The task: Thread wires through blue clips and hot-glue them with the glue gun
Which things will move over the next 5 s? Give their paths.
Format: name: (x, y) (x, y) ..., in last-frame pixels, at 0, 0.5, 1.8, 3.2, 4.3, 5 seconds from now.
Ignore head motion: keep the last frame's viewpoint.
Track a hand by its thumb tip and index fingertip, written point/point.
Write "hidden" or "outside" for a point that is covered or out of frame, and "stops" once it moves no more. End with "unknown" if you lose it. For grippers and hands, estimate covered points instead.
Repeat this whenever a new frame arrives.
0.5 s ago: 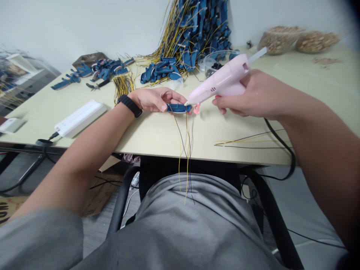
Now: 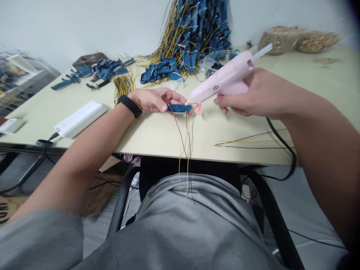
pink hot glue gun: (228, 76) (222, 80) (220, 73) (210, 80) stops
left hand: (164, 114)/(187, 108) (168, 116)/(187, 108) (174, 116)/(193, 101) (168, 119)/(184, 108) (169, 121)/(191, 109) (169, 120)/(186, 111)
right hand: (212, 105)/(223, 108) (208, 111)/(218, 110) (196, 108)/(207, 110) (196, 108)/(202, 112) (192, 110)/(202, 115) (191, 111)/(205, 115)

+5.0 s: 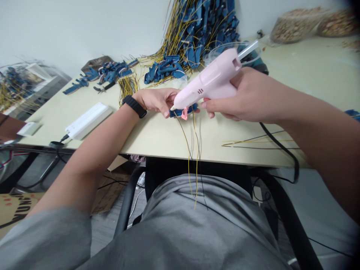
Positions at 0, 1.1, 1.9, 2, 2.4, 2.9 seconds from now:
left hand: (173, 120)/(191, 110) (171, 120)/(190, 107) (167, 121)/(195, 103) (168, 123)/(195, 103) (165, 118)/(190, 110) (169, 121)/(193, 104)
right hand: (196, 109)/(211, 113) (205, 108)/(217, 112) (207, 105)/(215, 110) (207, 105)/(216, 110) (203, 108)/(215, 111) (205, 108)/(214, 111)

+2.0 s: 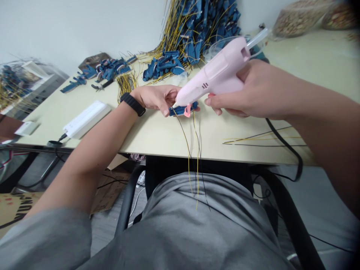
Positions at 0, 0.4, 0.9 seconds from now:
left hand: (168, 121)/(195, 101) (165, 116)/(190, 107) (169, 119)/(193, 102)

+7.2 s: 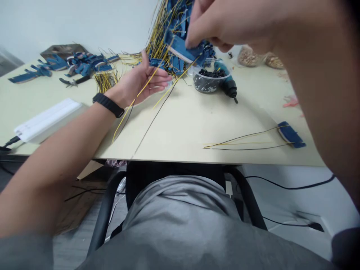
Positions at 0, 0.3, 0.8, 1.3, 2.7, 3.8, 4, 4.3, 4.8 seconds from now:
blue clip with threaded wires: (195, 73) (234, 79) (265, 112) (269, 111) stops
left hand: (150, 48)/(162, 75) (130, 37)/(145, 61) (167, 72)/(151, 73) (169, 71)/(152, 78) (184, 102)/(178, 104) (186, 105)/(180, 105) (181, 104)/(181, 104) (180, 105)/(182, 103) (190, 99)/(180, 102)

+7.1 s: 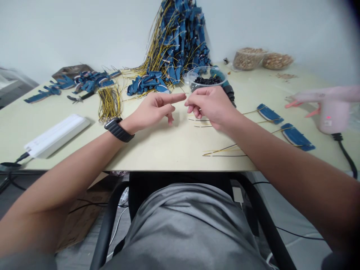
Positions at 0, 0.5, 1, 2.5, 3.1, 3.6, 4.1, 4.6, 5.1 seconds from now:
blue clip without wires: hidden hidden hidden hidden hidden hidden hidden (172, 89) (174, 113)
left hand: (176, 112)/(188, 102) (177, 112)/(187, 104) (177, 115)/(190, 105) (173, 88)/(164, 99) (174, 99)/(168, 103) (146, 76)/(138, 83) (161, 91)/(162, 90) (169, 95)/(164, 95) (173, 108)/(174, 100)
right hand: (180, 103)/(188, 106) (182, 105)/(183, 107) (184, 104)/(182, 107) (198, 89)/(203, 85) (184, 100)/(190, 91) (185, 103)/(187, 93) (184, 102)/(185, 95) (184, 107)/(182, 97) (191, 107)/(183, 99)

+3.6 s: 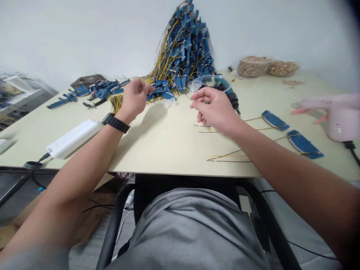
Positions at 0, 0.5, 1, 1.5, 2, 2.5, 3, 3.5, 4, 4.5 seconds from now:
blue clip without wires: hidden hidden (178, 96) (179, 118) (179, 121) (177, 116) stops
yellow and black wire: hidden hidden hidden hidden hidden hidden hidden hidden (102, 54) (150, 124)
left hand: (154, 85)/(147, 91) (168, 98)/(168, 97) (175, 101)/(170, 101) (179, 114)/(180, 106) (183, 126)/(185, 118) (177, 115)/(178, 106) (125, 120)/(131, 119) (128, 76)/(115, 76) (142, 19)/(125, 24) (174, 112)/(170, 114)
right hand: (190, 109)/(192, 101) (189, 109)/(191, 102) (190, 113)/(187, 104) (196, 113)/(188, 105) (192, 116)/(189, 111) (191, 115)/(189, 111) (192, 113)/(189, 108) (192, 114)/(189, 108) (194, 113)/(189, 108) (178, 107)/(178, 108)

